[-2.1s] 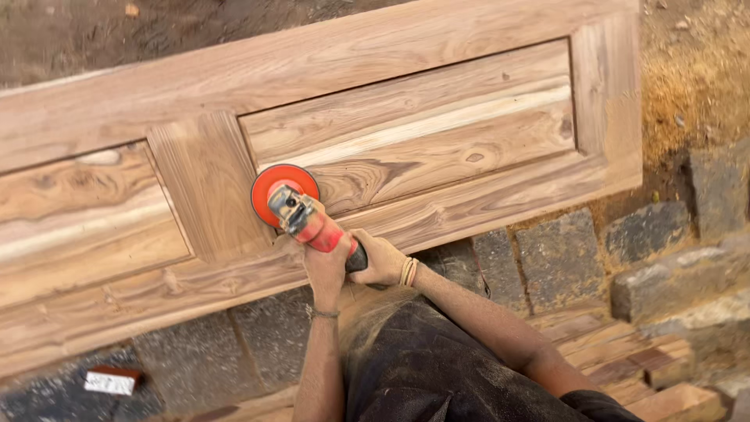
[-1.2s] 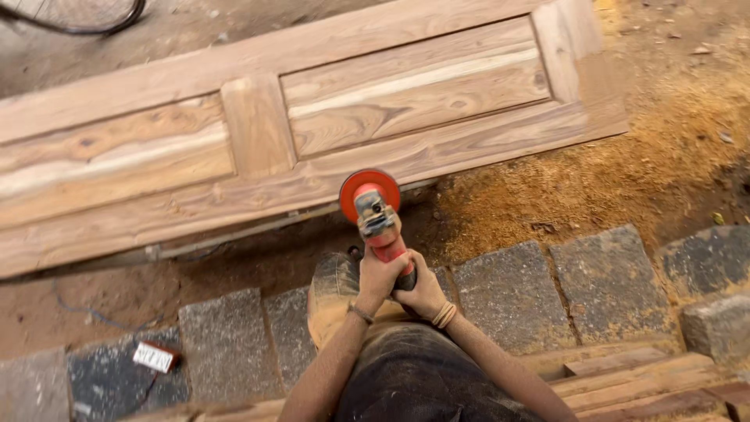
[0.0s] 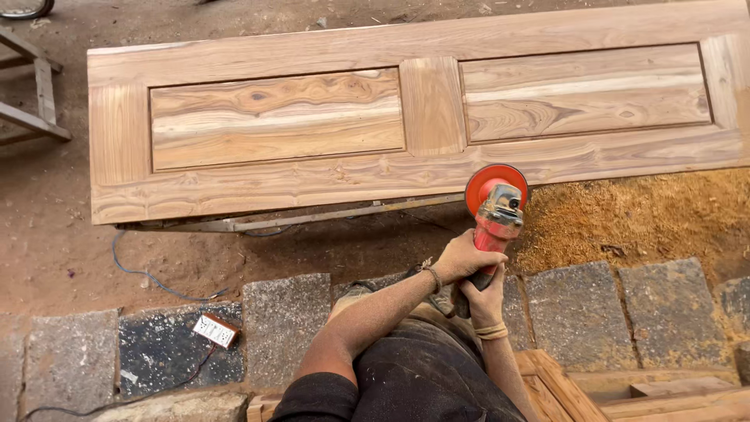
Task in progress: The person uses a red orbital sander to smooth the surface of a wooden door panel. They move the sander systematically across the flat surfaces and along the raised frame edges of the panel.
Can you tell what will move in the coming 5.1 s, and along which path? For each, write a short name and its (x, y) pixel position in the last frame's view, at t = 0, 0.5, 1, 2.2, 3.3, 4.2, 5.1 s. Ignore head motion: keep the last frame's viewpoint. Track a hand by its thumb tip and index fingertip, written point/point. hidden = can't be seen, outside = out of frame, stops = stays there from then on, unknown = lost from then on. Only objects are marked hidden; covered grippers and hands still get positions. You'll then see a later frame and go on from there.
red orbital sander: (497, 223) (464, 173) (421, 118) (414, 148) (410, 89) (401, 89) (411, 169)
left hand: (503, 259)/(483, 241) (472, 205)/(460, 193) (422, 139)/(411, 136) (416, 175)/(404, 170) (414, 116)/(407, 118) (408, 114)/(400, 119) (412, 198)/(407, 189)
right hand: (462, 278)/(485, 255) (438, 226)/(464, 200) (388, 151)/(412, 145) (381, 182)/(409, 176) (383, 124)/(405, 117) (376, 122)/(397, 115) (379, 202)/(407, 195)

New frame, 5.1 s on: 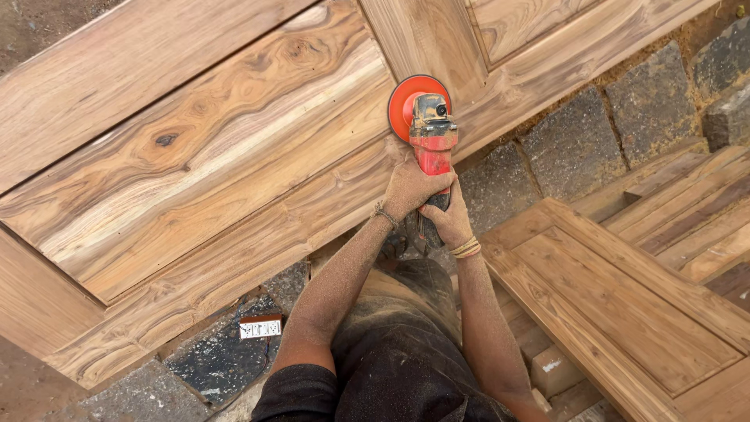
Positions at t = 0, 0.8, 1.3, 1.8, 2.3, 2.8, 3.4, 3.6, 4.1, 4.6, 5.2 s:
red orbital sander: (432, 136) (411, 51) (417, 38) (452, 131) (445, 113) outside (447, 98) (461, 121) (468, 124) outside (448, 59)
left hand: (452, 178)/(430, 157) (432, 97)/(404, 86) (442, 82)/(411, 69) (470, 176)/(441, 152) (455, 156)/(420, 130) (436, 45)/(409, 36) (464, 144)/(433, 123) (475, 165)/(443, 142) (481, 162)/(455, 136) (442, 19)/(412, 14) (466, 104)/(433, 90)
right hand: (420, 205)/(439, 170) (400, 132)/(418, 101) (410, 120)/(431, 81) (430, 200)/(453, 166) (423, 181)/(444, 151) (403, 76)/(428, 35) (430, 170)/(457, 131) (438, 188)/(465, 155) (442, 191)/(459, 171) (406, 59)/(438, 13) (433, 130)/(455, 97)

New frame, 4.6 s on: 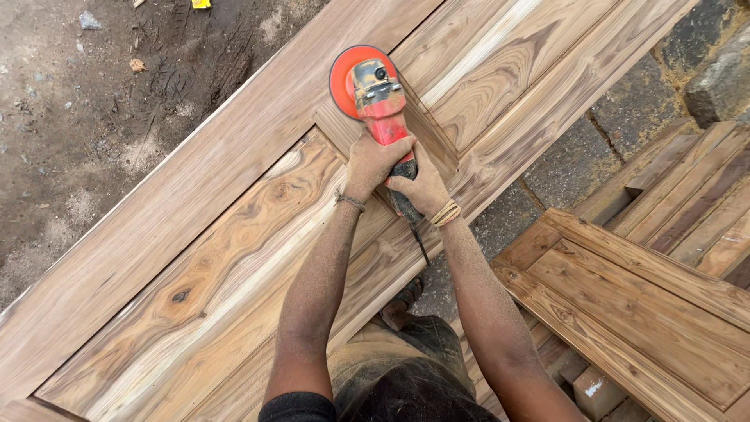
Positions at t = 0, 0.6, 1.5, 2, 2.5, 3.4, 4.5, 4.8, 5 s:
red orbital sander: (380, 103) (425, 162) (453, 202) (392, 95) (426, 142) (463, 234) (300, 416) (223, 418) outside
left hand: (411, 138)/(383, 129) (449, 199)/(417, 183) (472, 239)/(448, 218) (421, 133)/(391, 125) (452, 180)/(417, 168) (489, 273)/(455, 256) (344, 421)/(315, 406) outside/(247, 408) outside/(231, 413)
right hand: (387, 179)/(406, 131) (425, 234)/(438, 193) (437, 269)/(455, 236) (400, 174)/(414, 132) (426, 216)/(439, 172) (461, 304)/(470, 265) outside/(331, 403) outside/(253, 409) outside/(235, 407)

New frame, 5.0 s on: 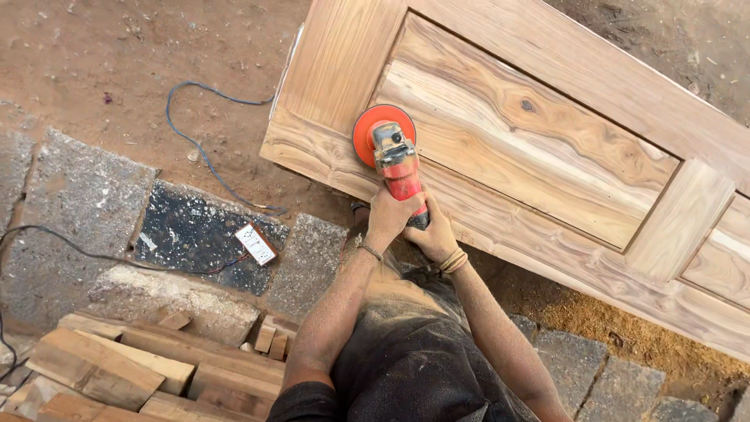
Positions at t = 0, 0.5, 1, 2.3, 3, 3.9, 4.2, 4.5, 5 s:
red orbital sander: (396, 162) (413, 170) (411, 163) (400, 153) (449, 186) (523, 230) (567, 252) (612, 274) (597, 273)
left hand: (423, 193)/(398, 181) (440, 203)/(413, 191) (440, 195)/(411, 185) (431, 187)/(402, 175) (472, 222)/(445, 207) (536, 269)/(511, 246) (573, 291)/(549, 266) (610, 313)/(590, 287) (596, 312)/(571, 285)
right hand: (402, 226)/(420, 182) (418, 235)/(431, 191) (416, 228)/(436, 185) (407, 221)/(423, 179) (443, 250)/(468, 208) (507, 288)/(533, 257) (540, 303)/(564, 280) (575, 313)/(593, 299) (564, 314)/(585, 299)

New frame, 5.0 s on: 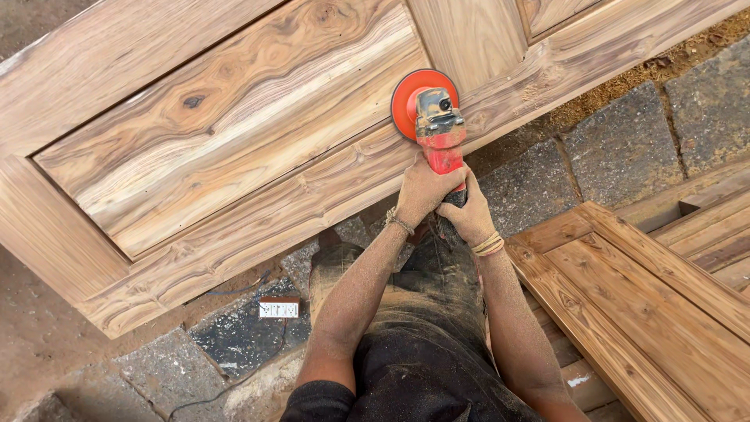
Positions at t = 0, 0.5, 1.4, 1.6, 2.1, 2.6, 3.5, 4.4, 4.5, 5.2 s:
red orbital sander: (438, 131) (398, 148) (265, 214) (215, 235) (189, 246) (181, 250) (307, 196) (180, 200) (163, 211) (210, 198)
left hand: (466, 171)/(438, 158) (426, 185)/(394, 174) (295, 243)/(278, 232) (252, 257)/(239, 245) (227, 256)/(231, 249) (214, 258)/(214, 253) (341, 221)/(325, 210) (215, 223)/(207, 209) (199, 230)/(194, 219) (250, 211)/(248, 203)
right hand: (435, 206)/(453, 165) (401, 222)/(417, 180) (293, 282)/(296, 235) (254, 295)/(258, 247) (239, 289)/(235, 242) (232, 294)/(222, 254) (341, 257)/(345, 218) (232, 261)/(217, 212) (215, 273)/(205, 217) (266, 255)/(256, 196)

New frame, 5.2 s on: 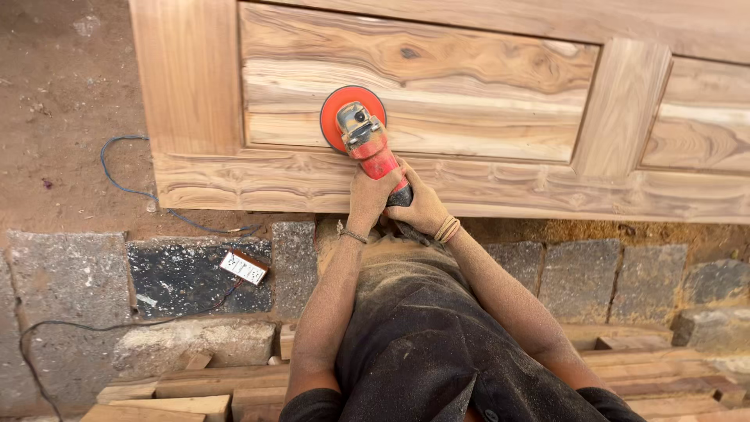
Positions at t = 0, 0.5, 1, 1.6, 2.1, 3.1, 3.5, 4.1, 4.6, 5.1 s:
red orbital sander: (364, 141) (519, 169) (533, 168) (302, 148) (343, 131) (361, 123) (450, 131) (571, 157) (421, 147) (539, 159)
left hand: (401, 171)/(383, 163) (540, 206)/(513, 187) (547, 209)/(517, 187) (341, 176)/(318, 168) (376, 164)/(366, 158) (399, 152)/(377, 146) (480, 168)/(452, 157) (586, 196)/(547, 174) (452, 182)/(437, 172) (555, 201)/(540, 195)
right hand: (384, 214)/(398, 161) (506, 233)/(525, 202) (511, 231)/(529, 204) (333, 215)/(343, 161) (358, 202)/(372, 152) (382, 193)/(394, 154) (456, 198)/(475, 157) (549, 212)/(563, 192) (435, 214)/(450, 174) (517, 223)/(533, 203)

